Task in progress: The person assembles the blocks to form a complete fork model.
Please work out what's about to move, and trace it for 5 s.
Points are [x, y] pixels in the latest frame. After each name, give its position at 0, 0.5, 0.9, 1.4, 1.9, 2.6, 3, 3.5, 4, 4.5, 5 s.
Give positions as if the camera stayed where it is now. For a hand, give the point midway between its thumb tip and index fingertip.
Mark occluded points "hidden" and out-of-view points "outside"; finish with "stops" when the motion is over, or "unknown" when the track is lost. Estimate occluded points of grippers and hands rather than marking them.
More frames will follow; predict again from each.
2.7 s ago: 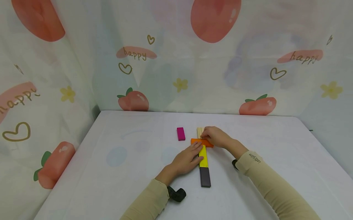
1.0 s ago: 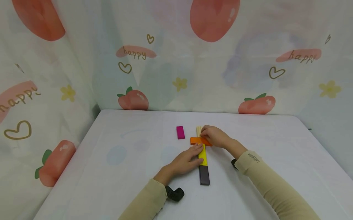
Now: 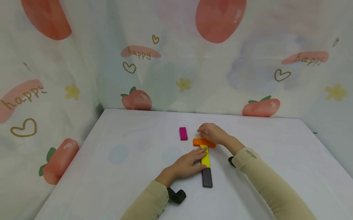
magenta block: [183, 134] [183, 134] [183, 134] [183, 134] [185, 133] [186, 132] [187, 132] [189, 131] [190, 132] stops
right hand: [205, 134] [199, 134] [194, 137] [193, 139] [193, 138] [195, 136] [196, 136] [197, 135] [199, 135] stops

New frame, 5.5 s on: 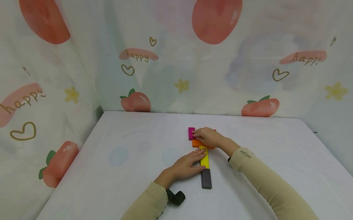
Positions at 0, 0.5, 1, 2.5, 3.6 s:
right hand: [200, 138] [201, 138] [202, 138] [202, 138] [215, 124]

